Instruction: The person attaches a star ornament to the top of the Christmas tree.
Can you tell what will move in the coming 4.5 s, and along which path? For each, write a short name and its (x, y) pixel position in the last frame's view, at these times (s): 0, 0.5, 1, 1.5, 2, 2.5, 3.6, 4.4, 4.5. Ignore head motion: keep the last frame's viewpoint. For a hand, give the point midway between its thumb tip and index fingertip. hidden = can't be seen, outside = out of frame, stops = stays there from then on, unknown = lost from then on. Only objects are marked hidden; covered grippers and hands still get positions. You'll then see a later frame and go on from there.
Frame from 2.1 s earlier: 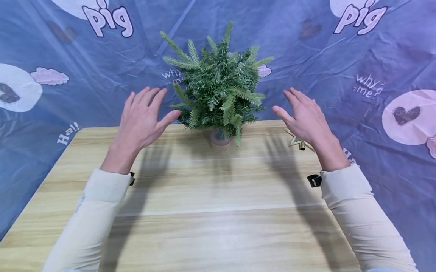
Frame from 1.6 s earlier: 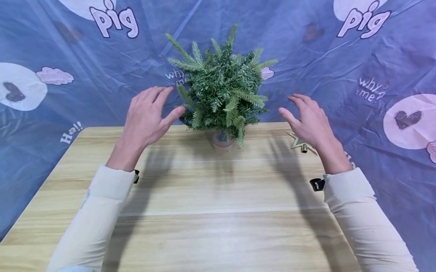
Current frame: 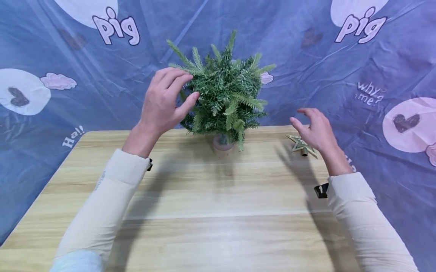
left hand: (198, 82) (207, 78) (211, 79) (214, 78) (219, 85) (220, 88) stops
right hand: (301, 113) (305, 116) (308, 122) (314, 126) (320, 129) (320, 136) (323, 143) (325, 145) unknown

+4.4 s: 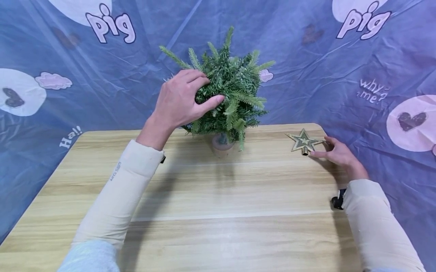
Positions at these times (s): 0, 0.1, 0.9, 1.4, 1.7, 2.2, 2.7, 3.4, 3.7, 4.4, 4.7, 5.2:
gold star tree topper: (304, 141) (304, 141) (303, 142) (301, 139) (300, 137) (303, 134) (301, 130) (299, 123) (297, 118) (295, 112) (293, 109) (292, 106)

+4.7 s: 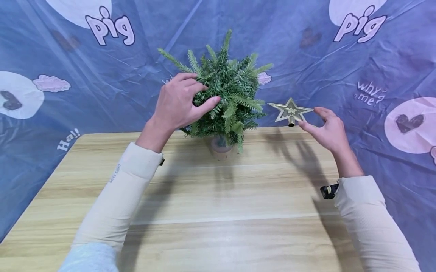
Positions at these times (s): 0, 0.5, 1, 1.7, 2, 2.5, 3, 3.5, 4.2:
gold star tree topper: (291, 111) (291, 108) (291, 100) (293, 90) (294, 86) (295, 78) (290, 74) (287, 70) (282, 67)
right hand: (315, 114) (316, 111) (316, 105) (318, 95) (318, 92) (318, 87) (315, 83) (311, 79) (306, 74)

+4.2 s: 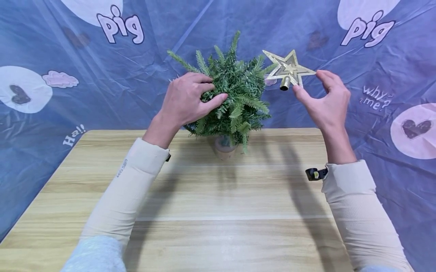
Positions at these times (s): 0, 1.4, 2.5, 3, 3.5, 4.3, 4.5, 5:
gold star tree topper: (289, 69) (279, 59) (274, 54) (272, 49) (271, 39) (267, 29) (263, 29) (257, 27)
right hand: (313, 76) (303, 67) (296, 61) (294, 56) (293, 48) (289, 38) (286, 37) (279, 34)

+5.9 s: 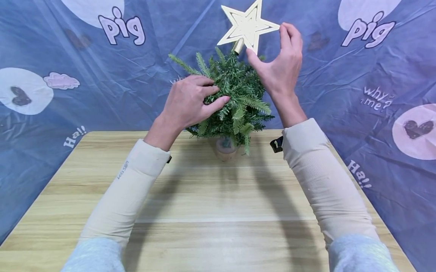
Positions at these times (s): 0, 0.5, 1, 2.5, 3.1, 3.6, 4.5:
gold star tree topper: (247, 26) (245, 25) (242, 27) (246, 29) (245, 33) (243, 35) (235, 34)
right hand: (269, 32) (267, 34) (263, 38) (263, 44) (262, 48) (261, 48) (259, 41)

